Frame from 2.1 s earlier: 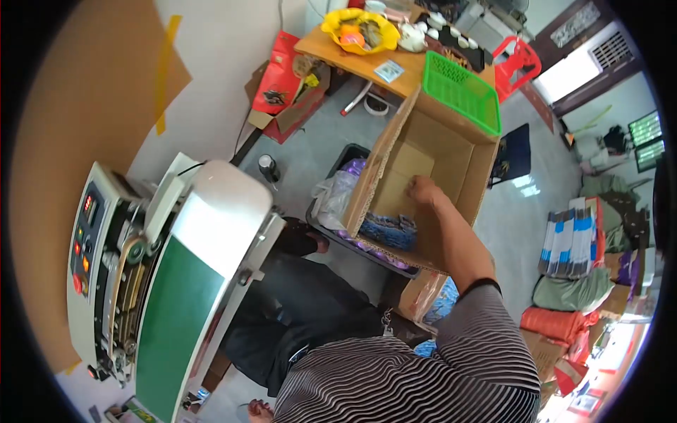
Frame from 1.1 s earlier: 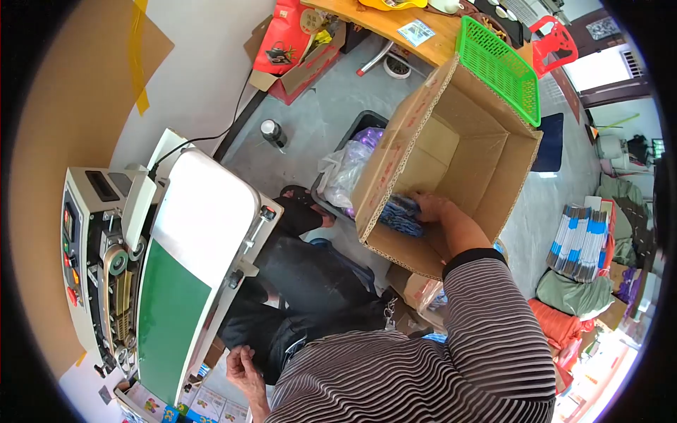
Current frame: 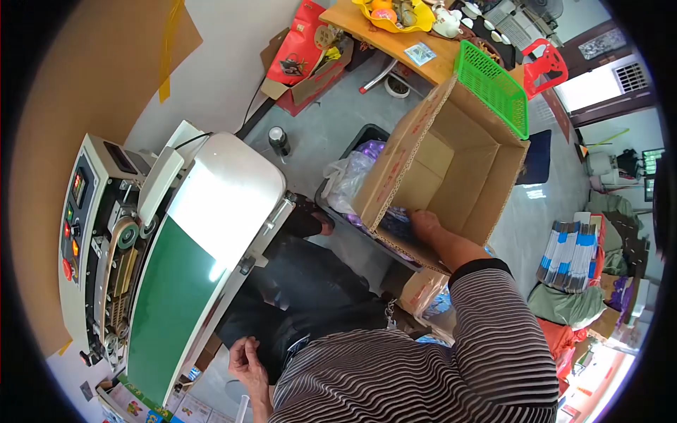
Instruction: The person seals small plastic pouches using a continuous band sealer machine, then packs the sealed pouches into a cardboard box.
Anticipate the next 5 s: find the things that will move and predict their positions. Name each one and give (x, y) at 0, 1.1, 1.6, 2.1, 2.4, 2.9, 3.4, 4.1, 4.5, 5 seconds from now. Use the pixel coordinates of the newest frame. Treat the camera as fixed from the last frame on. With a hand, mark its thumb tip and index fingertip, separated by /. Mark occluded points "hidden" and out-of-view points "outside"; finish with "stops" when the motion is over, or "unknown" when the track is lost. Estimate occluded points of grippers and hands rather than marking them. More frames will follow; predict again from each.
stack of blue-edged plastic pouches: (400, 224) (413, 307) (276, 381) (239, 376) (211, 383) (175, 377) (157, 364) (148, 352) (150, 358) (151, 365)
small blue-edged plastic pouch: hidden hidden hidden hidden hidden hidden hidden (151, 242) (122, 304) (122, 304)
left hand: (249, 342)/(248, 339) (355, 316)/(316, 233) (302, 384)/(290, 354) (265, 375)/(250, 350) (237, 384)/(219, 360) (208, 381)/(190, 354) (189, 371)/(169, 339) (174, 366)/(152, 340) (180, 370)/(159, 343) (189, 369)/(170, 344)
right hand: (415, 224)/(411, 214) (424, 302)/(403, 277) (282, 373)/(271, 342) (269, 364)/(257, 348) (237, 357)/(227, 347) (192, 347)/(190, 342) (172, 326)/(170, 323) (152, 239)/(158, 239) (141, 292)/(136, 277) (164, 334)/(159, 328)

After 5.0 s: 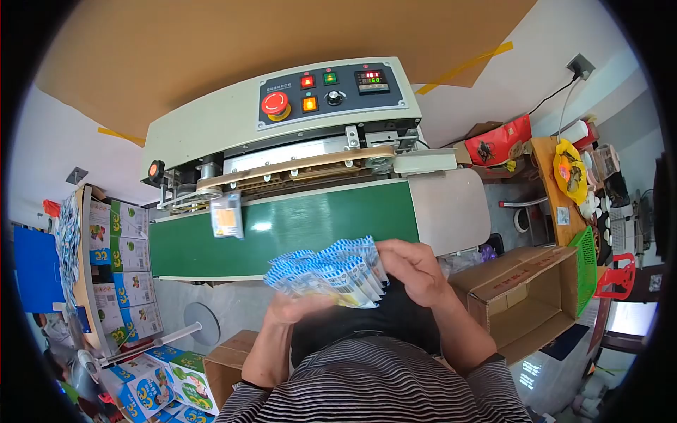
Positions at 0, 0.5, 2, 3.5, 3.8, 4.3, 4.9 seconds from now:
stack of blue-edged plastic pouches: (327, 273) (324, 272) (312, 249) (317, 251) (324, 251) (328, 251) (315, 256)
small blue-edged plastic pouch: hidden hidden (405, 192) (160, 224) hidden hidden hidden
small blue-edged plastic pouch: hidden hidden hidden (389, 191) (325, 199) stops
small blue-edged plastic pouch: hidden hidden hidden hidden hidden (379, 231) (395, 234)
left hand: (327, 300)/(331, 267) (325, 299)/(329, 265) (317, 281)/(308, 240) (323, 275)/(317, 237) (331, 277)/(328, 240) (340, 276)/(331, 240) (328, 278)/(317, 241)
right hand: (382, 262)/(366, 251) (383, 255)/(366, 249) (411, 195)/(403, 196) (405, 184)/(395, 193) (396, 227)/(384, 218) (392, 240)/(393, 231) (396, 251)/(396, 230)

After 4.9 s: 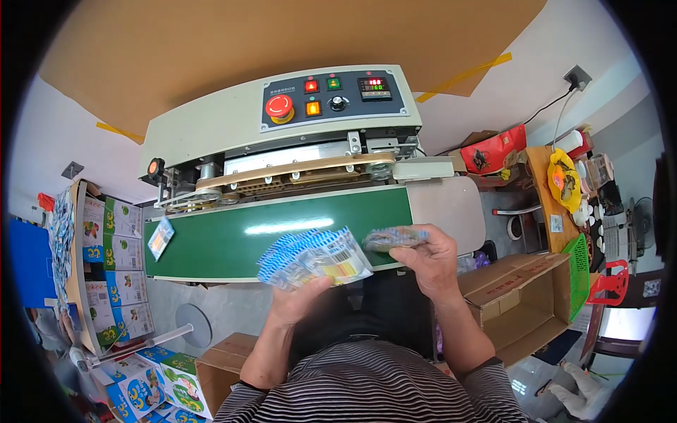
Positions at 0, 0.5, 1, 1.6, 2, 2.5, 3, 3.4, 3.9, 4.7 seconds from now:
stack of blue-edged plastic pouches: (315, 259) (311, 274) (330, 272) (304, 253) (298, 255) (317, 251) (321, 242) (320, 239) (326, 248) (316, 238)
small blue-edged plastic pouch: (395, 238) (395, 237) (382, 261) (399, 225) (402, 198) (326, 202) (326, 202) (326, 202) hidden hidden
small blue-edged plastic pouch: hidden hidden hidden (337, 234) (335, 237) (359, 236) (411, 201) (390, 194) (271, 210) (271, 210)
small blue-edged plastic pouch: hidden hidden hidden hidden hidden hidden hidden hidden (364, 247) (394, 194)
left hand: (327, 280)/(317, 244) (320, 295)/(318, 254) (332, 297)/(328, 265) (312, 282)/(299, 247) (304, 282)/(291, 247) (323, 277)/(312, 241) (332, 266)/(322, 234) (334, 261)/(322, 230) (351, 268)/(339, 242) (331, 254)/(317, 228)
right hand: (396, 255)/(396, 234) (401, 250)/(395, 236) (381, 271)/(371, 261) (411, 229)/(402, 224) (414, 197)/(408, 199) (393, 216)/(387, 206) (420, 208)/(407, 208) (402, 195)/(393, 197) (376, 262)/(385, 250) (398, 196)/(402, 190)

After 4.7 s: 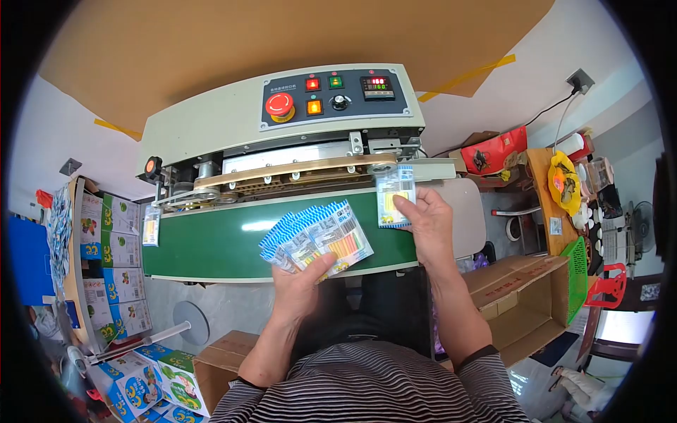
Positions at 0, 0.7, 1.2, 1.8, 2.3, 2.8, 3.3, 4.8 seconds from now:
stack of blue-edged plastic pouches: (316, 240) (324, 242) (319, 239) (325, 244) (320, 241) (333, 241) (330, 242) (324, 242)
small blue-edged plastic pouch: (396, 196) (239, 217) (239, 217) hidden hidden hidden hidden hidden
small blue-edged plastic pouch: hidden (403, 218) (396, 193) (260, 214) (260, 214) hidden hidden hidden
small blue-edged plastic pouch: hidden hidden hidden (377, 228) (413, 196) (323, 198) (323, 198) hidden
small blue-edged plastic pouch: hidden hidden hidden hidden hidden hidden (415, 215) (178, 227)
left hand: (331, 256)/(317, 230) (345, 259)/(332, 233) (338, 255)/(327, 231) (354, 258)/(344, 234) (337, 252)/(333, 233) (350, 258)/(345, 234) (343, 254)/(342, 235) (343, 250)/(341, 230)
right hand: (399, 198)/(403, 192) (411, 225)/(413, 221) (408, 195)/(412, 194) (398, 236)/(390, 231) (431, 200)/(423, 202) (400, 223)/(394, 224) (422, 218)/(419, 219) (422, 207)/(423, 205)

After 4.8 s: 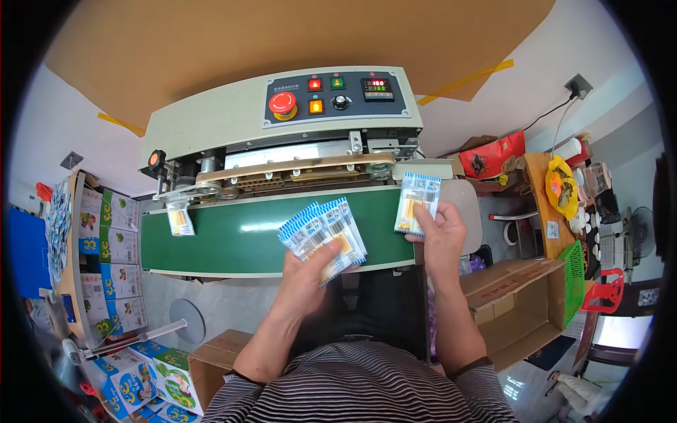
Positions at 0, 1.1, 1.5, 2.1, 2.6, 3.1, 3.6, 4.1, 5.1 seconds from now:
stack of blue-edged plastic pouches: (323, 237) (328, 239) (335, 239) (326, 237) (326, 237) (330, 226) (340, 219) stops
small blue-edged plastic pouch: (417, 204) (217, 214) (217, 214) hidden hidden hidden hidden hidden hidden
small blue-edged plastic pouch: hidden (399, 216) (398, 195) (268, 208) (268, 208) hidden hidden hidden hidden
small blue-edged plastic pouch: hidden hidden hidden hidden (376, 232) (407, 196) (333, 187) (333, 187) hidden
small blue-edged plastic pouch: hidden hidden hidden hidden hidden hidden (364, 220) (407, 196) (215, 213)
left hand: (341, 245)/(339, 226) (348, 248)/(346, 230) (343, 246)/(348, 229) (359, 255)/(349, 234) (355, 253)/(356, 237) (344, 233)/(344, 220) (357, 228)/(354, 216) (352, 227)/(353, 215) (344, 222)/(353, 221)
right hand: (419, 205)/(419, 204) (417, 215)/(408, 217) (416, 191)/(411, 197) (373, 250)/(372, 240) (388, 237)/(387, 231) (419, 201)/(417, 201) (395, 216)/(392, 207) (414, 197)/(409, 199) (413, 198)/(406, 202)

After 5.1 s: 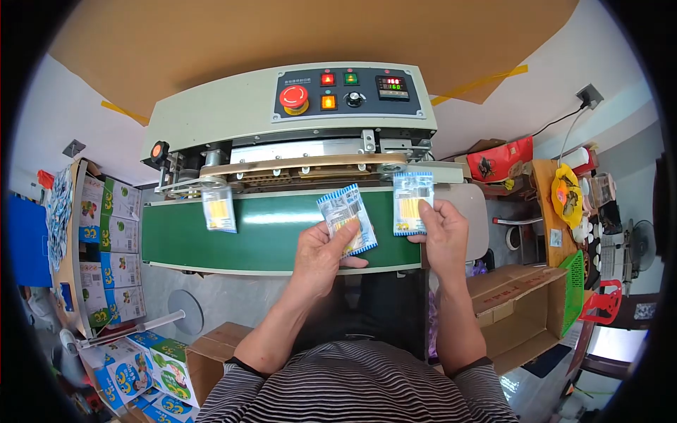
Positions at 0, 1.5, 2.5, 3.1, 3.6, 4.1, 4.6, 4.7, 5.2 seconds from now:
small blue-edged plastic pouch: (413, 203) (172, 215) hidden hidden hidden hidden hidden hidden hidden
small blue-edged plastic pouch: (346, 220) (363, 200) hidden hidden hidden hidden hidden hidden hidden
left hand: (353, 224)/(362, 222) (368, 261)/(372, 255) (430, 316)/(426, 310) stops
right hand: (423, 202)/(416, 205) (426, 204)/(429, 197) (457, 317)/(461, 304) (453, 305)/(456, 292) (457, 318)/(461, 303) (453, 322)/(458, 302) (455, 304)/(458, 292) (452, 301)/(455, 289) (459, 304)/(460, 293)

